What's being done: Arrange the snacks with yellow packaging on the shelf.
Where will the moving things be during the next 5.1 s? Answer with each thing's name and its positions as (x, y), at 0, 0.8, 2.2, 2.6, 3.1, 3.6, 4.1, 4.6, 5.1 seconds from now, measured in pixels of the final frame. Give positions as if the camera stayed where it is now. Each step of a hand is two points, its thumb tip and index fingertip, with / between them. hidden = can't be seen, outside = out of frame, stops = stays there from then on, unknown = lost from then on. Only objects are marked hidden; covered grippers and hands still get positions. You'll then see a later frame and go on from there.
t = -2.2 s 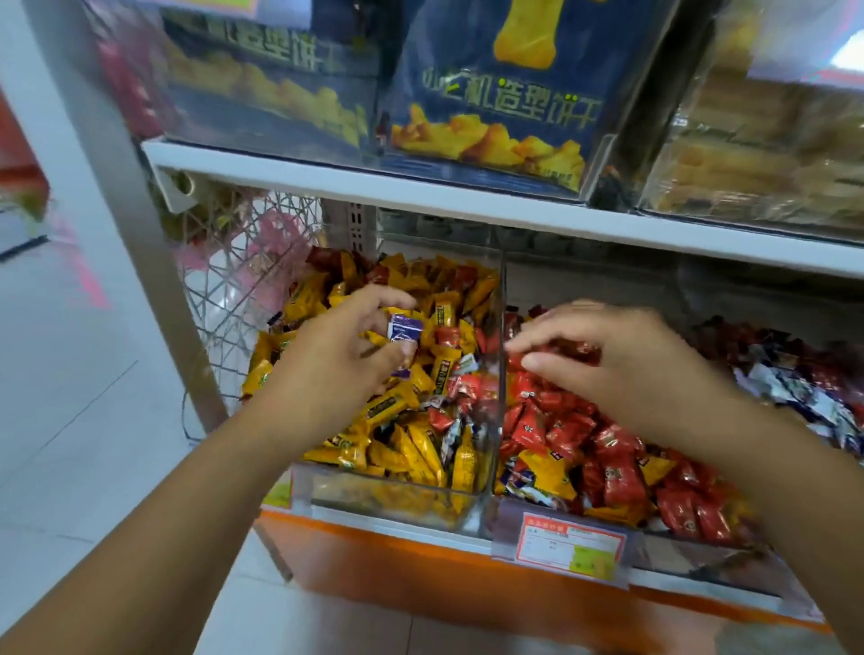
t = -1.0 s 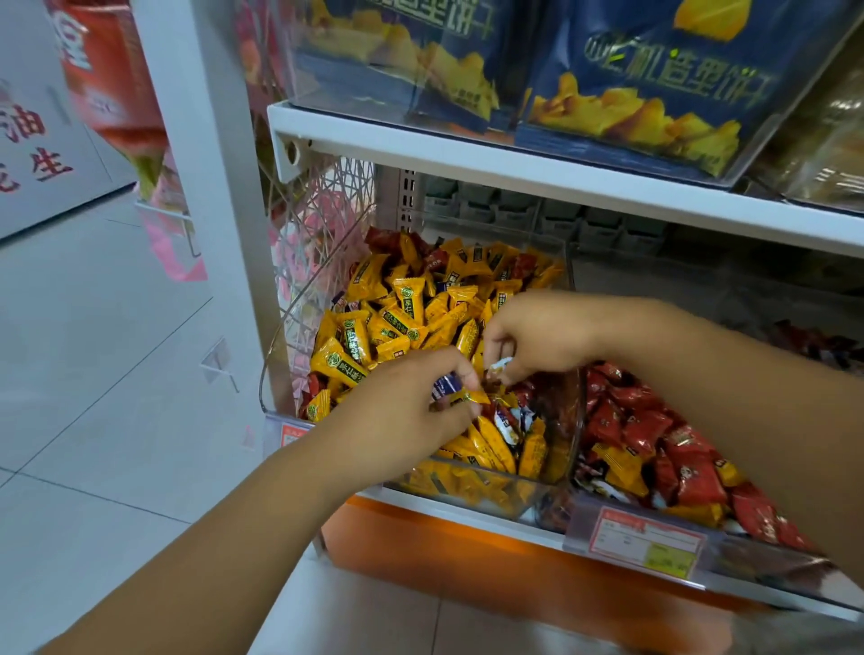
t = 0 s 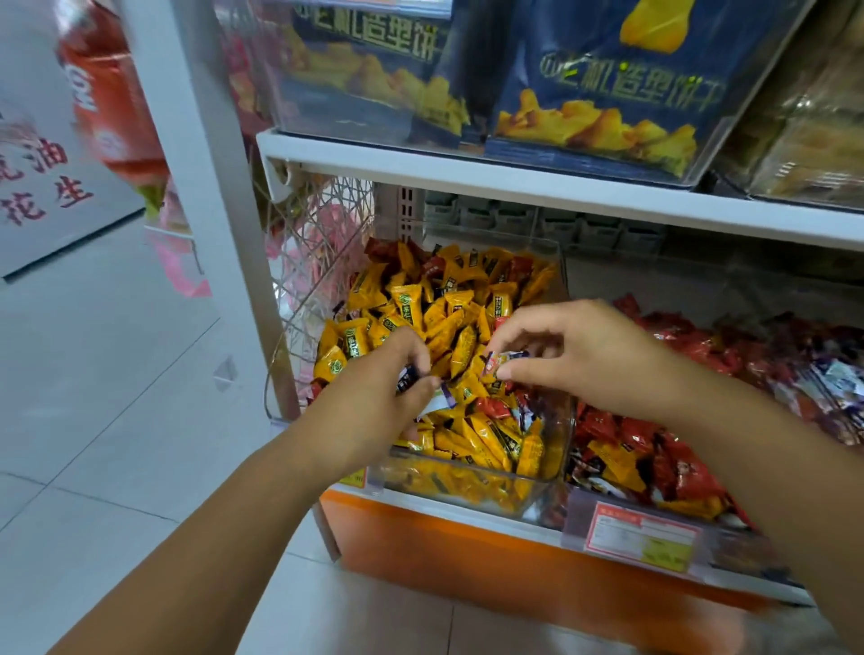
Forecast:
purple and white wrapped candies: (409, 380) (287, 416) (264, 446) (260, 446) (257, 445) (264, 443) (268, 440) (277, 425) (551, 399)
dark purple wrapped candies: hidden hidden hidden hidden (354, 380) (348, 319) (372, 308) (369, 309) (695, 357)
left hand: (437, 375)/(426, 373) (298, 406)/(324, 403) (271, 439)/(305, 432) (270, 438)/(302, 434) (272, 437)/(298, 436) (276, 435)/(299, 435) (279, 432)/(302, 433) (293, 413)/(316, 412) (567, 403)/(597, 401)
right hand: (491, 374)/(482, 358) (362, 389)/(338, 374) (325, 340)/(295, 349) (316, 368)/(325, 352) (333, 389)/(337, 378) (326, 323)/(334, 303) (352, 306)/(356, 282) (334, 315)/(357, 300) (646, 355)/(683, 362)

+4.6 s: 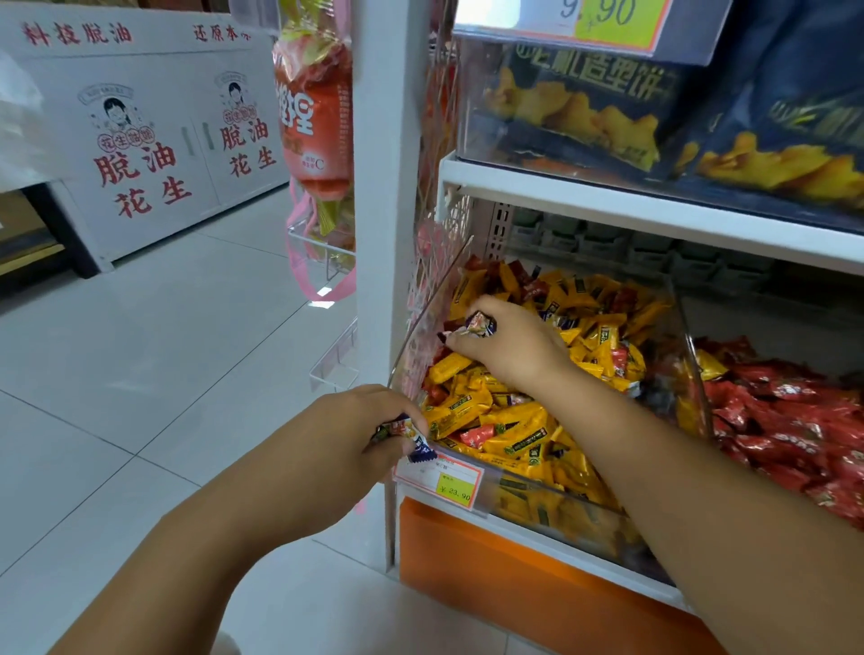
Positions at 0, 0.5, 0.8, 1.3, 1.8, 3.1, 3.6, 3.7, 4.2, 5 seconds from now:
purple and white wrapped candies: (402, 435) (716, 448) outside hidden hidden hidden hidden hidden hidden hidden
dark purple wrapped candies: (474, 327) outside outside hidden hidden hidden hidden hidden hidden hidden
small red wrapped candies: (477, 435) (477, 435) (477, 435) (477, 435) (477, 435) (523, 398) (527, 376) (528, 372) (532, 352) (476, 359)
left hand: (417, 425)/(440, 427) (733, 455)/(770, 457) outside outside (452, 435)/(477, 400) (436, 473)/(439, 431) (432, 460)/(443, 391) (427, 459)/(440, 391) (427, 461)/(440, 395) (422, 465)/(433, 396)
right hand: (442, 330)/(460, 317) (816, 412)/(859, 424) outside outside (615, 431)/(574, 418) (521, 378)/(527, 381) (459, 434)/(435, 416) (460, 438)/(423, 412) (482, 363)/(482, 363) (464, 363)/(484, 370)

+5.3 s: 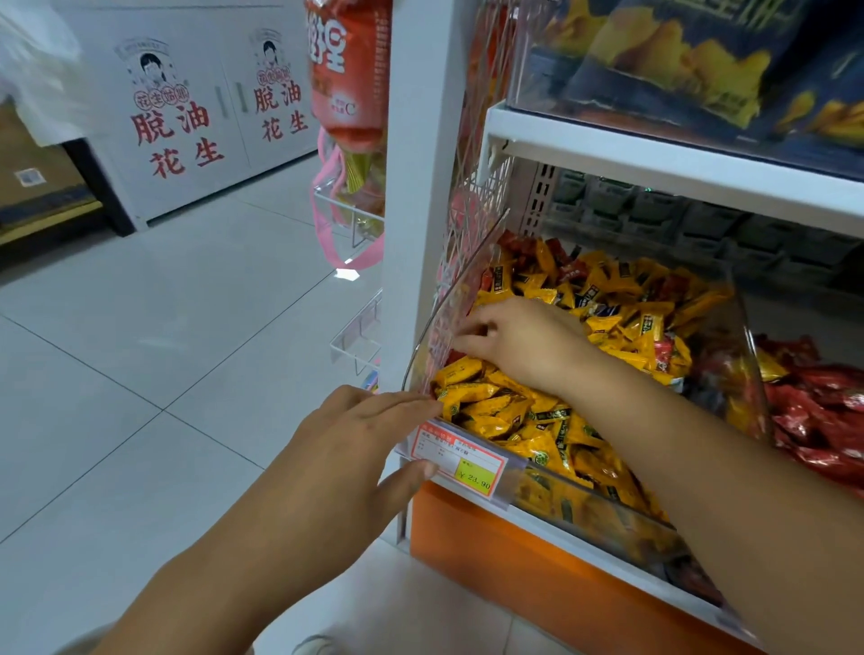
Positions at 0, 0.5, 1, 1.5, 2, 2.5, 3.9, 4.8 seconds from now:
small red wrapped candies: (513, 343) (529, 348) outside hidden hidden hidden hidden hidden
bunch of red wrapped candies: hidden hidden (720, 366) (673, 341) (731, 353) (701, 416) (588, 249) (560, 229)
bunch of purple and white candies: (582, 390) (582, 390) (582, 390) (572, 382) (563, 376) (519, 331) (497, 343) (495, 343)
left hand: (444, 448)/(460, 372) (471, 439)/(487, 373) (670, 492)/(652, 423) (585, 409)/(583, 366) (567, 394)/(570, 353) (560, 372)/(537, 333) (513, 345)/(522, 351) (509, 344)/(521, 347)
right hand: (449, 332)/(455, 332) (528, 331)/(534, 348) outside (659, 361)/(619, 313) (692, 355)/(679, 344) (642, 437)/(607, 416) (594, 246)/(575, 222) (562, 231)/(541, 211)

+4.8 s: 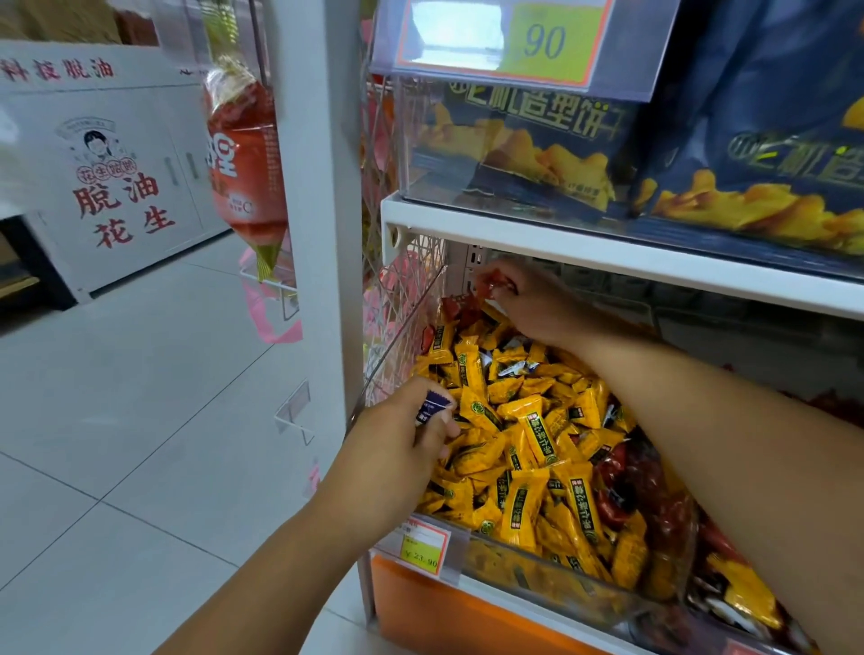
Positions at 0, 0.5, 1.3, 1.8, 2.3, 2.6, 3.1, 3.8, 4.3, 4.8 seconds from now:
bunch of red wrapped candies: (491, 285) (457, 323) (727, 382) (770, 418) hidden hidden hidden hidden hidden hidden
bunch of purple and white candies: (432, 406) (431, 410) (500, 390) (485, 378) (449, 403) (430, 413) (426, 405) (436, 417) (435, 416) (450, 397)
small white and purple candy: (513, 369) (513, 369) hidden hidden hidden (487, 376) (492, 386) hidden hidden (525, 385)
left hand: (446, 407)/(458, 409) (443, 412)/(458, 414) (516, 395)/(522, 403) (516, 400)/(505, 352) (472, 404)/(472, 370) (449, 416)/(457, 392) (441, 404)/(446, 396) (459, 414)/(455, 409) (455, 414)/(460, 398) (491, 398)/(473, 387)
right hand: (494, 285)/(473, 268) (448, 332)/(437, 311) (677, 382)/(672, 376) (784, 383)/(770, 347) (499, 344)/(470, 328) (484, 368)/(479, 356) (482, 377)/(473, 366) (514, 376)/(490, 359) (508, 384)/(487, 376) (508, 362)/(497, 364)

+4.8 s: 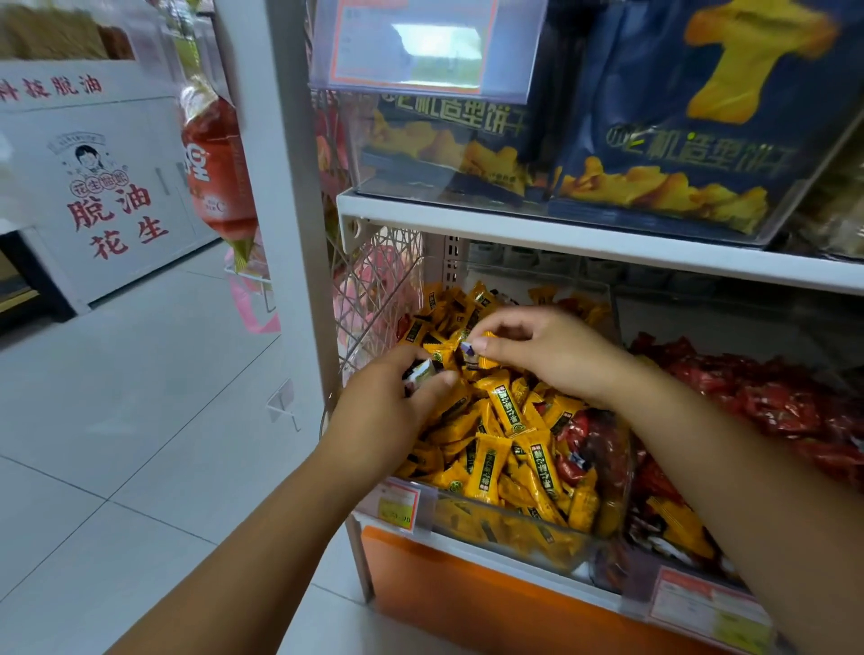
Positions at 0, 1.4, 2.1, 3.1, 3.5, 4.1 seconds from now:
bunch of purple and white candies: (420, 373) (396, 418) (431, 378) (494, 375) (500, 377) (481, 372)
red wrapped candy: hidden (411, 327) (493, 310) (542, 370) (541, 362) (685, 351)
left hand: (454, 370)/(440, 363) (422, 413)/(421, 414) (448, 370)/(443, 364) (528, 380)/(533, 362) (534, 385)/(532, 383) (506, 371)/(502, 371)
right hand: (469, 338)/(460, 341) (400, 344)/(417, 340) (488, 317)/(490, 309) (551, 377)/(540, 351) (545, 369)/(541, 346) (687, 343)/(681, 329)

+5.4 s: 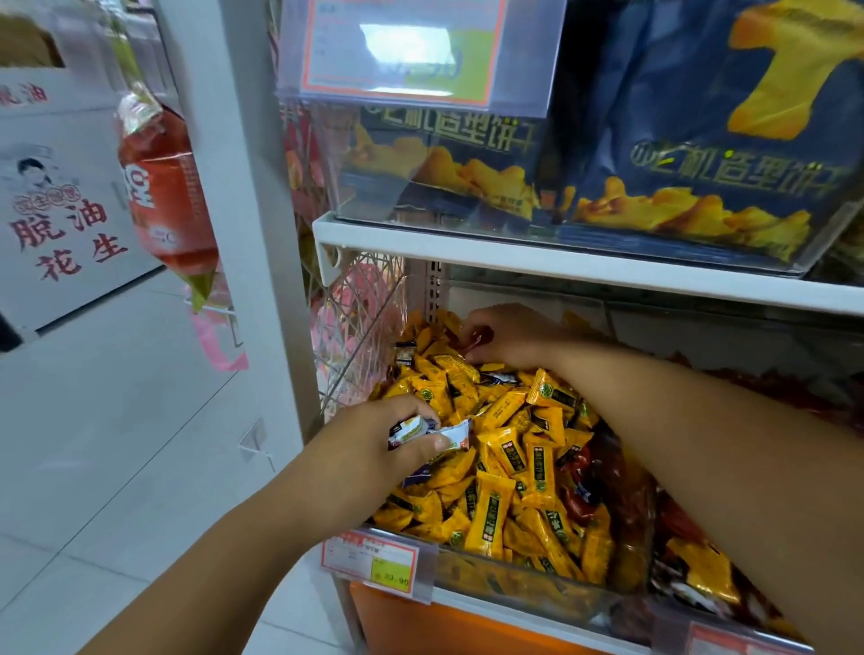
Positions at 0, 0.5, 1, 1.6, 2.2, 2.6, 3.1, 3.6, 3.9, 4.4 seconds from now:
bunch of purple and white candies: (421, 435) (462, 427) (435, 437) (384, 441) (364, 453) (367, 453) (405, 455) (418, 443) (427, 433) (440, 425)
red wrapped candy: (477, 338) (664, 361) hidden hidden hidden hidden hidden hidden hidden hidden
dark purple wrapped candy: hidden hidden hidden (494, 339) (432, 332) (471, 347) (522, 365) (529, 375) (545, 333) hidden
left hand: (449, 432)/(444, 431) (488, 428)/(483, 424) (458, 435)/(455, 431) (412, 440)/(406, 432) (392, 451)/(386, 448) (394, 450)/(392, 446) (434, 454)/(427, 448) (443, 441)/(438, 440) (453, 434)/(451, 428) (463, 424)/(460, 415)
right hand: (463, 353)/(458, 337) (636, 363)/(630, 338) (500, 351)/(493, 358) (479, 346)/(467, 334) (405, 348)/(409, 341) (417, 322)/(424, 339) (505, 389)/(494, 379) (494, 424)/(472, 396) (515, 354)/(510, 342) (538, 357)/(518, 335)

